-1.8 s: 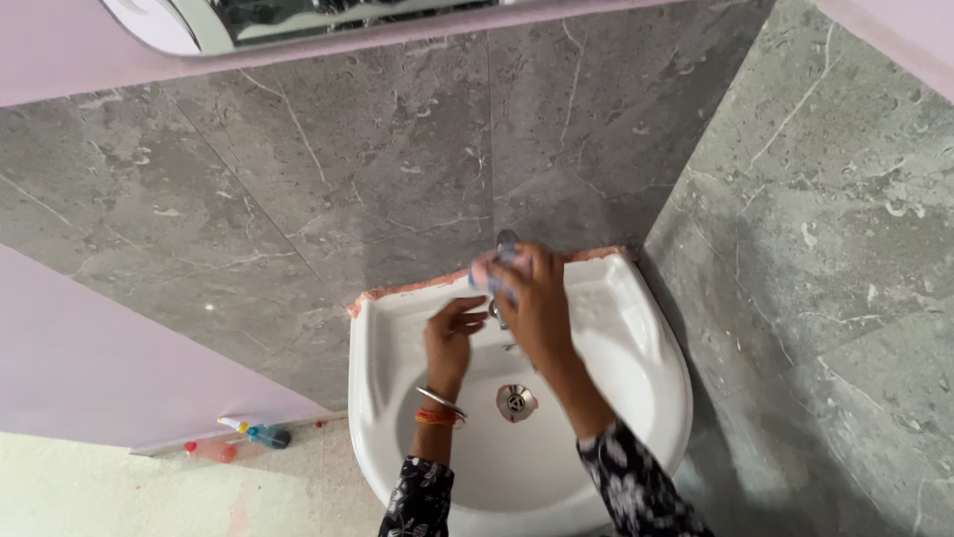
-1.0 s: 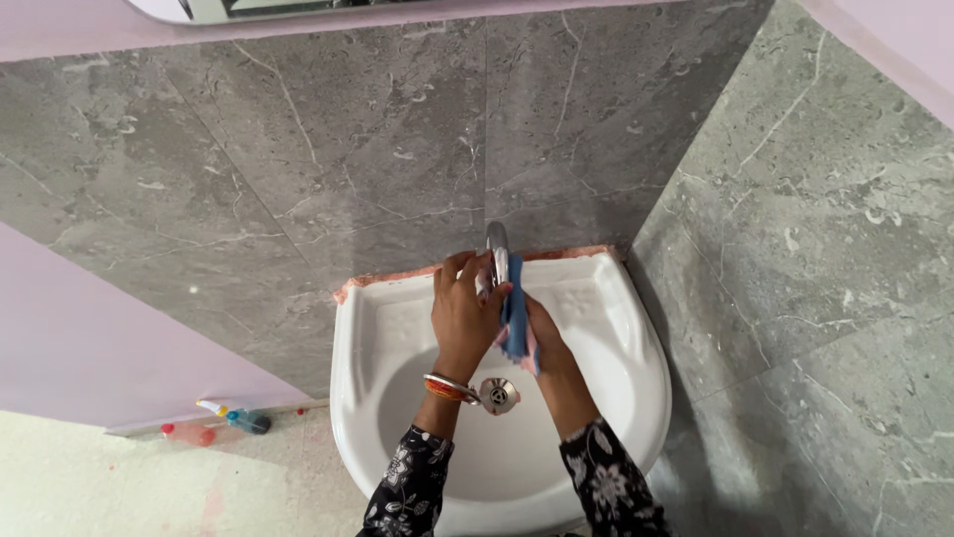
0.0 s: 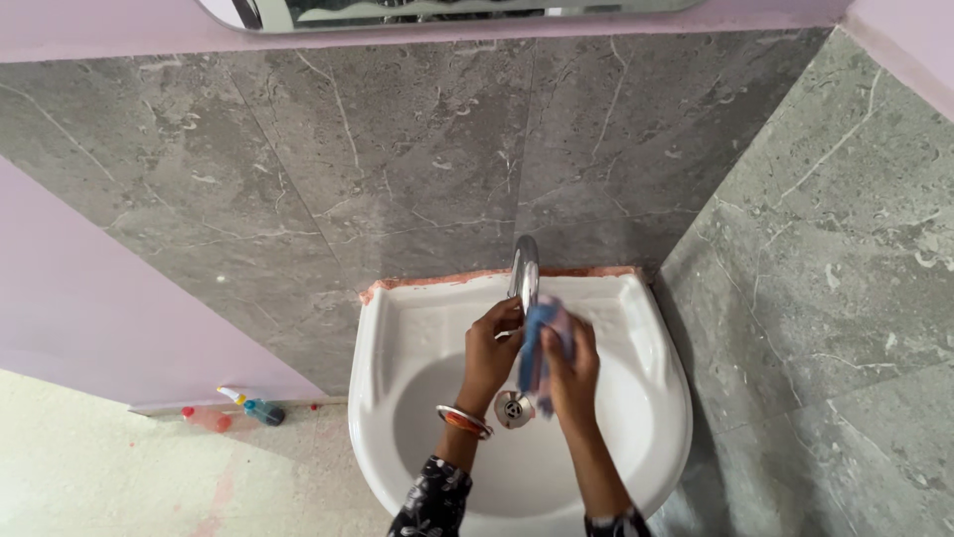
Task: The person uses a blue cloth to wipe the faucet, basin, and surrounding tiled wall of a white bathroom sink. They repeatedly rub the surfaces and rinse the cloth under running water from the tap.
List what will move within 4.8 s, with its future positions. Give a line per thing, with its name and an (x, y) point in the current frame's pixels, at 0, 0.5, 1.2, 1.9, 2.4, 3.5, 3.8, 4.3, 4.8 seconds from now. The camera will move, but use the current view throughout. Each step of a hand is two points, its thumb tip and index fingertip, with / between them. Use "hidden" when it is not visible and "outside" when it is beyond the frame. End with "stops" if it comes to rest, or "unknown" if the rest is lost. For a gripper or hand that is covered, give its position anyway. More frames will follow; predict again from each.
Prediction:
blue and pink striped cloth: (543, 343) (503, 291) (520, 321) (521, 305) (511, 259) (499, 292) (501, 293) (505, 271) (537, 361)
left hand: (529, 326)/(522, 294) (526, 330)/(514, 322) (526, 338)/(514, 326) (529, 330)/(517, 319) (528, 333)/(514, 321) (531, 333)/(517, 323) (527, 336)/(512, 327) (530, 331)/(511, 321) (483, 333)/(483, 323)
right hand: (547, 335)/(555, 310) (511, 305)/(501, 282) (517, 324)/(505, 311) (523, 267)/(508, 269) (524, 242)/(504, 245) (522, 290)/(526, 288) (519, 297)/(526, 291) (524, 265)/(523, 256) (548, 349)/(546, 325)

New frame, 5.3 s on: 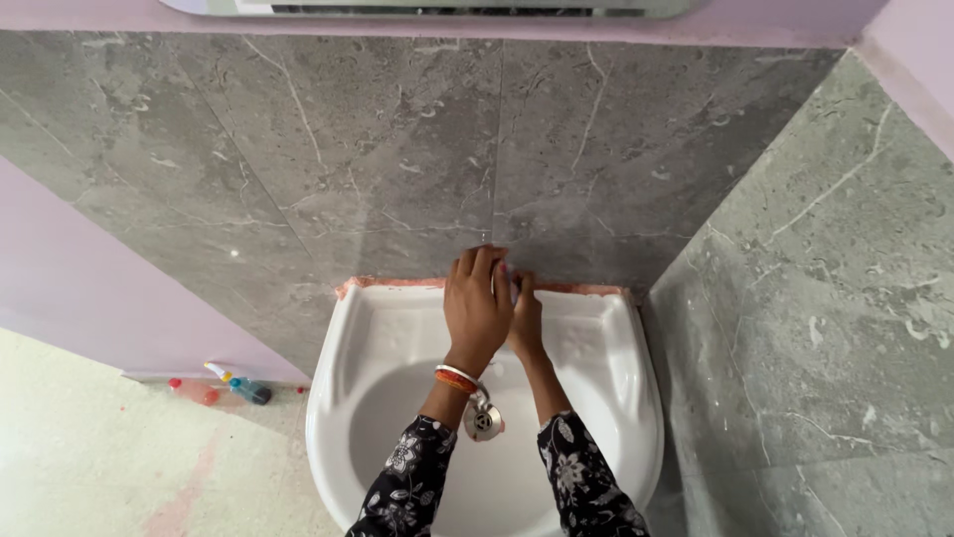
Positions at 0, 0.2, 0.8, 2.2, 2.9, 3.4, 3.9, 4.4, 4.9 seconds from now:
blue and pink striped cloth: (511, 288) (512, 298) (508, 316) (463, 324) (473, 331) (495, 351) (497, 341) (532, 342) (491, 341)
left hand: (500, 265)/(502, 251) (502, 266)/(504, 252) (503, 267)/(507, 254) (426, 347)/(422, 326) (422, 389)/(420, 345) (421, 389)/(418, 344) (418, 393)/(413, 346) stops
right hand: (489, 291)/(511, 279) (488, 308)/(505, 281) (506, 301)/(494, 292) (472, 335)/(468, 313) (472, 338)/(481, 316) (469, 343)/(470, 325) (505, 312)/(508, 313) (520, 340)/(526, 324) (508, 342)/(518, 332)

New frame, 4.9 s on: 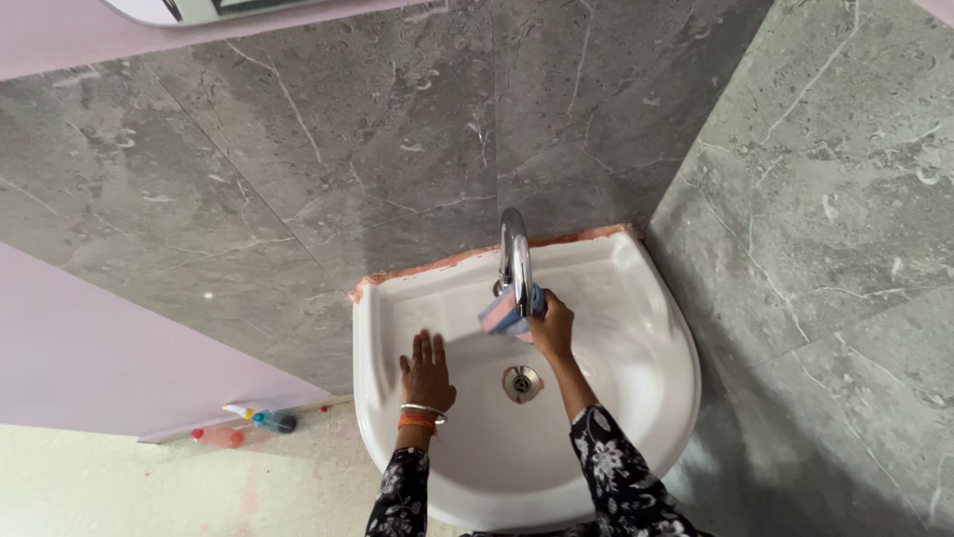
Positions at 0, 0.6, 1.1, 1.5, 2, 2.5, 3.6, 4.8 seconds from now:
blue and pink striped cloth: (508, 312) (506, 322) (505, 320) (520, 342) (511, 332) (576, 327) (599, 284) (616, 256)
left hand: (444, 384)/(434, 334) (444, 394)/(433, 340) (448, 389)/(433, 338) (453, 391)/(439, 340) (450, 393)/(436, 338) (450, 398)/(436, 339) (446, 402)/(435, 341) (451, 408)/(432, 345)
right hand: (526, 308)/(532, 296) (493, 331)/(488, 306) (487, 323)/(487, 307) (538, 328)/(532, 320) (538, 317)/(529, 306) (590, 310)/(593, 291) (596, 285)/(588, 276) (615, 260)/(627, 249)

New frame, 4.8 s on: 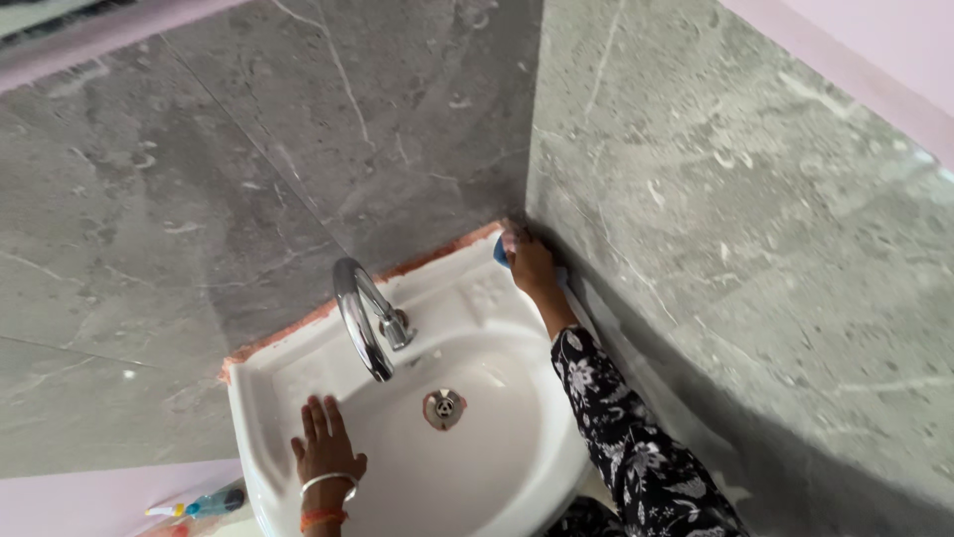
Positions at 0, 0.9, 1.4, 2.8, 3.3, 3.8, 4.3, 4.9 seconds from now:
blue and pink striped cloth: (508, 246) (532, 283) (553, 399) (533, 355) (537, 348) (545, 422) (515, 484) (548, 418)
left hand: (361, 457)/(325, 398) (354, 446)/(325, 391) (506, 458)/(506, 424) (564, 390)/(559, 349) (571, 395)/(565, 349) (565, 478)/(573, 463) (535, 517)/(527, 494) (570, 445)/(555, 405)
right hand: (508, 251)/(518, 236) (525, 292)/(544, 273) (545, 418)/(571, 374) (571, 365)/(569, 338) (568, 359)/(569, 333) (572, 449)/(575, 417) (543, 511)/(544, 476) (582, 441)/(573, 416)

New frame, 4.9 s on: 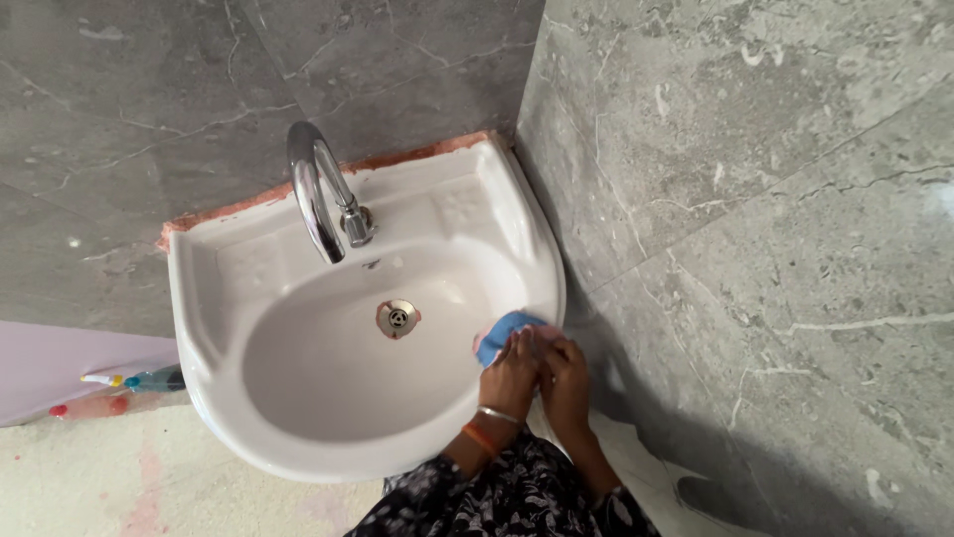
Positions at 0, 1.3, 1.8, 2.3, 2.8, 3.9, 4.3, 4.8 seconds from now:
blue and pink striped cloth: (513, 337) (471, 379) (403, 405) (323, 398) (266, 373) (229, 300) (218, 252) (214, 246)
left hand: (531, 367)/(522, 327) (493, 417)/(469, 393) (416, 431)/(408, 418) (327, 440)/(330, 406) (282, 442)/(265, 387) (254, 322)/(226, 312) (245, 278)/(228, 277) (238, 266)/(222, 268)
right hand: (543, 361)/(538, 336) (488, 414)/(489, 376) (414, 450)/(414, 417) (334, 450)/(337, 425) (282, 438)/(269, 414) (246, 326)/(239, 299) (237, 275)/(246, 256) (228, 266)/(237, 251)

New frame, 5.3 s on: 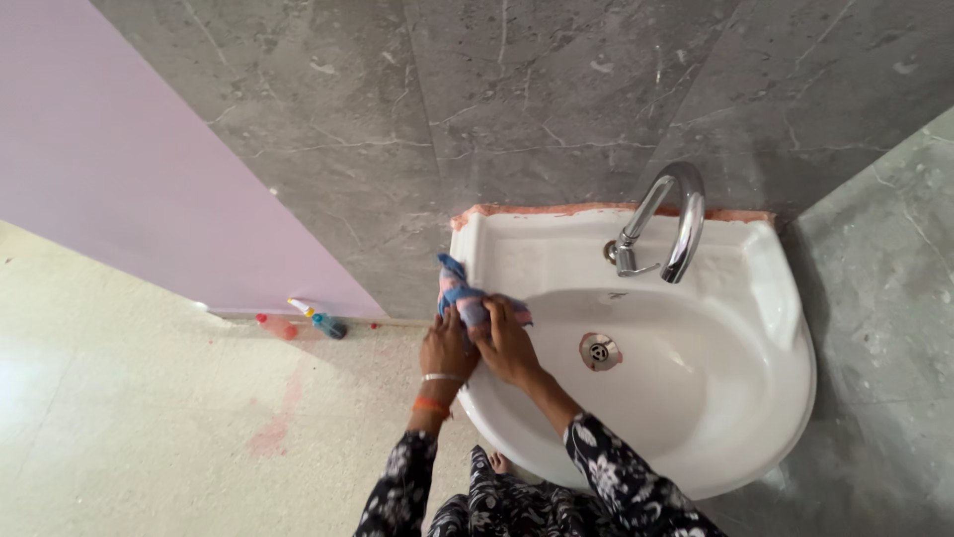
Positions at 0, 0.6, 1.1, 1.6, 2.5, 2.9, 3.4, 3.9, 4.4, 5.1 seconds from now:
blue and pink striped cloth: (468, 298) (500, 295) (509, 267) (550, 270) (530, 275) (523, 292) (528, 276) (534, 287) (533, 288) (539, 280)
left hand: (475, 338)/(455, 307) (502, 340)/(494, 305) (523, 306)/(513, 275) (544, 306)/(545, 281) (512, 313)/(515, 280) (518, 283)/(511, 271) (521, 291)/(522, 276) (519, 292)/(513, 284) (508, 297)/(501, 271) (532, 310)/(527, 283)
right hand: (473, 327)/(485, 302) (494, 319)/(507, 290) (514, 283)/(521, 261) (551, 300)/(565, 276) (522, 312)/(522, 279) (539, 283)/(538, 272) (542, 283)/(544, 271) (546, 287)/(546, 279) (507, 315)/(507, 279) (541, 300)/(546, 272)

